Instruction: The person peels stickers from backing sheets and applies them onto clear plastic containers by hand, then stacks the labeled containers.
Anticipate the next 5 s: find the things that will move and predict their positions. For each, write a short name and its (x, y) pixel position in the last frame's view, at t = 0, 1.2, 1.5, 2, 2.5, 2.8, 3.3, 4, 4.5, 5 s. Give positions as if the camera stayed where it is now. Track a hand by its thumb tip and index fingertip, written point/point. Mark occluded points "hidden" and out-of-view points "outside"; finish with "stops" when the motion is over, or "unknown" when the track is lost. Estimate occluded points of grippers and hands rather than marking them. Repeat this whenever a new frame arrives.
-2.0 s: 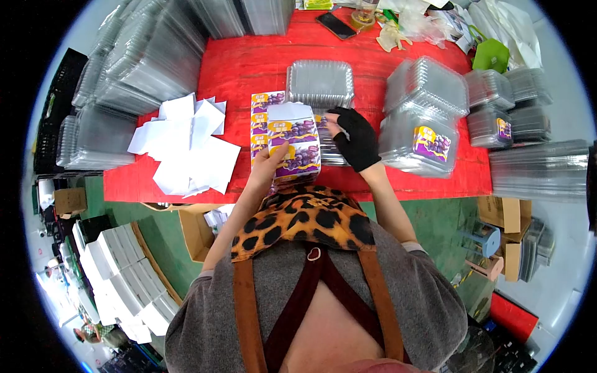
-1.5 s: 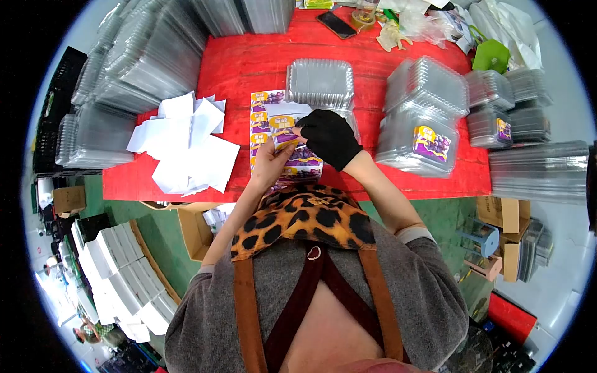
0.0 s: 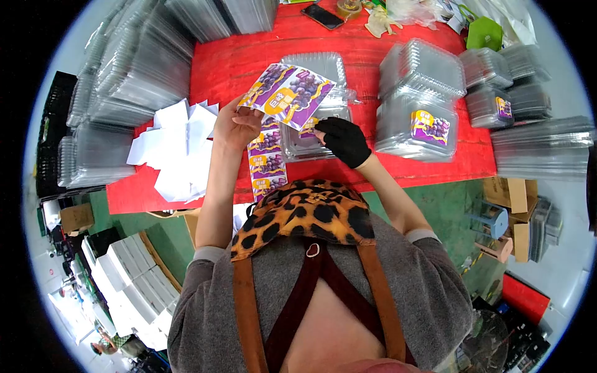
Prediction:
grape sticker backing sheet: (285, 95) (293, 131) (289, 141) (277, 146) (254, 126) (255, 127) (288, 134) (290, 156) (253, 152) (276, 150)
nested clear clamshell containers: (317, 108) (314, 99) (313, 100) (312, 101) (303, 88) (426, 78) (420, 95) stops
purple and yellow grape sticker: (315, 128) (313, 112) (313, 109) (312, 116) (313, 131) (432, 111) (433, 127) stops
purple and yellow grape sticker: hidden hidden (262, 122) (250, 130) (237, 116) (235, 100) (286, 113) (298, 149) (308, 120) (313, 121)
purple and yellow grape sticker: (268, 87) (279, 120) (287, 135) (276, 143) (264, 132) (250, 121) (292, 140) (267, 148) (253, 153) (280, 152)
purple and yellow grape sticker: (299, 99) (312, 141) (313, 155) (303, 161) (285, 152) (274, 147) (292, 164) (272, 173) (261, 179) (283, 174)
left hand: (245, 93)/(259, 92) (249, 117)/(264, 117) (252, 126)/(265, 123) (243, 133)/(255, 128) (238, 124)/(240, 117) (251, 132)/(251, 121) (286, 143)/(290, 138) (283, 164)/(284, 160) (248, 154)/(250, 149) (277, 165)/(279, 160)
right hand: (323, 138)/(317, 132) (352, 145)/(354, 143) (357, 140)/(352, 141) (347, 115)/(332, 119) (338, 144)/(343, 114) (460, 129)/(463, 112) (452, 131)/(465, 123) (321, 143)/(318, 134) (311, 129)/(313, 126) (301, 147)/(297, 131)

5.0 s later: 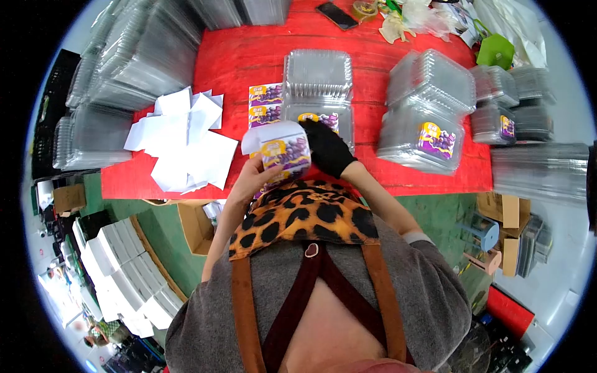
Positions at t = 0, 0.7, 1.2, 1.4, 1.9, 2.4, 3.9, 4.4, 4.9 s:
grape sticker backing sheet: (280, 149) (282, 142) (269, 129) (268, 129) (275, 131) (278, 134) (273, 113) (274, 121) (269, 123)
purple and yellow grape sticker: (319, 122) (320, 126) (320, 126) (320, 126) (319, 124) (323, 123) (317, 104) (320, 112) (320, 111)
purple and yellow grape sticker: (284, 152) (291, 154) (358, 115) (358, 120) (351, 128) (366, 132) (318, 129) (319, 127) (319, 114)
purple and yellow grape sticker: (285, 174) (274, 157) (266, 146) (279, 136) (287, 141) (288, 144) (281, 115) (280, 125) (278, 125)
left hand: (280, 165)/(282, 160) (297, 163)/(294, 163) (263, 140)/(266, 140) (266, 132)/(273, 137) (277, 135)/(283, 142) (276, 138)/(283, 142) (263, 116)/(274, 112) (265, 123)/(274, 118) (262, 127)/(268, 124)
right hand: (305, 148)/(302, 131) (307, 164)/(302, 149) (366, 119)/(362, 120) (368, 124)/(363, 127) (357, 133)/(353, 139) (371, 142)/(366, 137) (326, 141)/(338, 126) (354, 145)/(356, 142) (368, 135)/(359, 131)

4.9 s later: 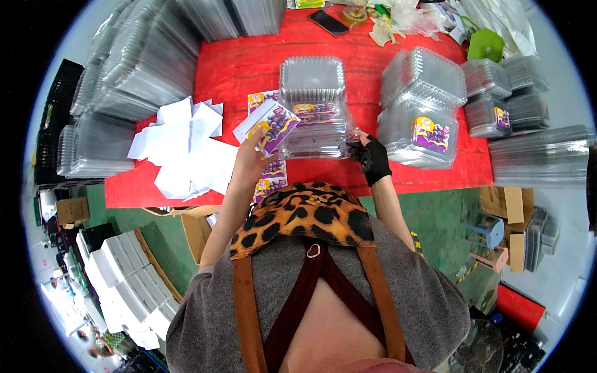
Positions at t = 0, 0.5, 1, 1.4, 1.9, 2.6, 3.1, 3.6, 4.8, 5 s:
grape sticker backing sheet: (267, 126) (278, 125) (267, 116) (261, 114) (270, 114) (267, 126) (267, 128) (253, 99) (260, 103) (260, 104)
purple and yellow grape sticker: (275, 128) (287, 126) (294, 113) (291, 116) (294, 111) (284, 125) (287, 127) (307, 153) (314, 129) (314, 129)
left hand: (260, 130)/(266, 128) (271, 126)/(277, 126) (277, 131)/(284, 130) (287, 135)/(287, 136) (292, 137)/(289, 137) (298, 141)/(293, 134) (280, 130)/(284, 128) (249, 108)/(267, 100) (253, 110)/(268, 102) (253, 111)/(269, 104)
right hand: (363, 134)/(354, 131) (337, 143)/(334, 125) (312, 123)/(307, 118) (303, 133)/(299, 124) (303, 132)/(304, 129) (297, 118)/(298, 121) (298, 133)/(296, 123) (325, 163)/(319, 155) (300, 155)/(300, 133) (321, 147)/(332, 126)

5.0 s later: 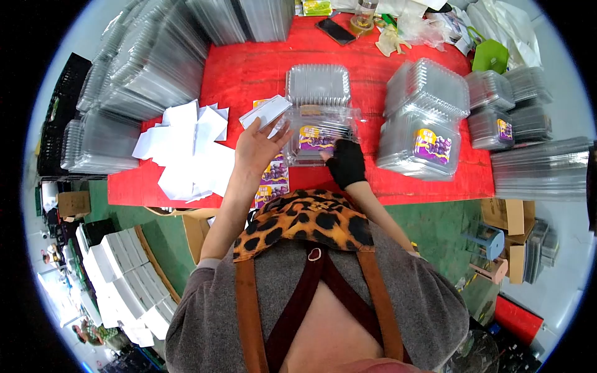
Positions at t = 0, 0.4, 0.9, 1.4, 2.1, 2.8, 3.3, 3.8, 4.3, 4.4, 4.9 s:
grape sticker backing sheet: (266, 113) (268, 120) (269, 123) (268, 126) (184, 135) stops
grape sticker backing sheet: (275, 168) (275, 168) (275, 168) (275, 168) (275, 168) (269, 148) (268, 147) (290, 148) (309, 164) (306, 167) (266, 165)
nested clear clamshell containers: (319, 110) (320, 113) (320, 113) (320, 113) (317, 112) (323, 101) (428, 110) (429, 112) (424, 112) stops
purple and yellow grape sticker: (318, 138) (318, 138) (319, 138) (318, 123) (320, 124) (325, 141) (434, 139) stops
purple and yellow grape sticker: (266, 106) (266, 106) (266, 106) (266, 106) (266, 106) (264, 107) (263, 104) (298, 112) (314, 140) (308, 155) (332, 113)
left hand: (258, 118)/(274, 112) (260, 126)/(275, 119) (260, 129)/(274, 121) (261, 130)/(274, 129) (205, 117)/(205, 115) (265, 130)/(249, 129) (255, 123)/(257, 126) (281, 138)/(289, 142) (308, 161)/(314, 162) (307, 169)/(309, 165) (258, 155)/(259, 156)
right hand: (324, 155)/(336, 136) (348, 157)/(355, 150) (352, 159)/(357, 153) (377, 136)/(351, 136) (349, 120)/(333, 124) (349, 154)/(356, 126) (464, 151)/(468, 137) (468, 155)/(468, 151) (321, 168)/(320, 146) (317, 170)/(315, 153) (341, 124)/(340, 120)

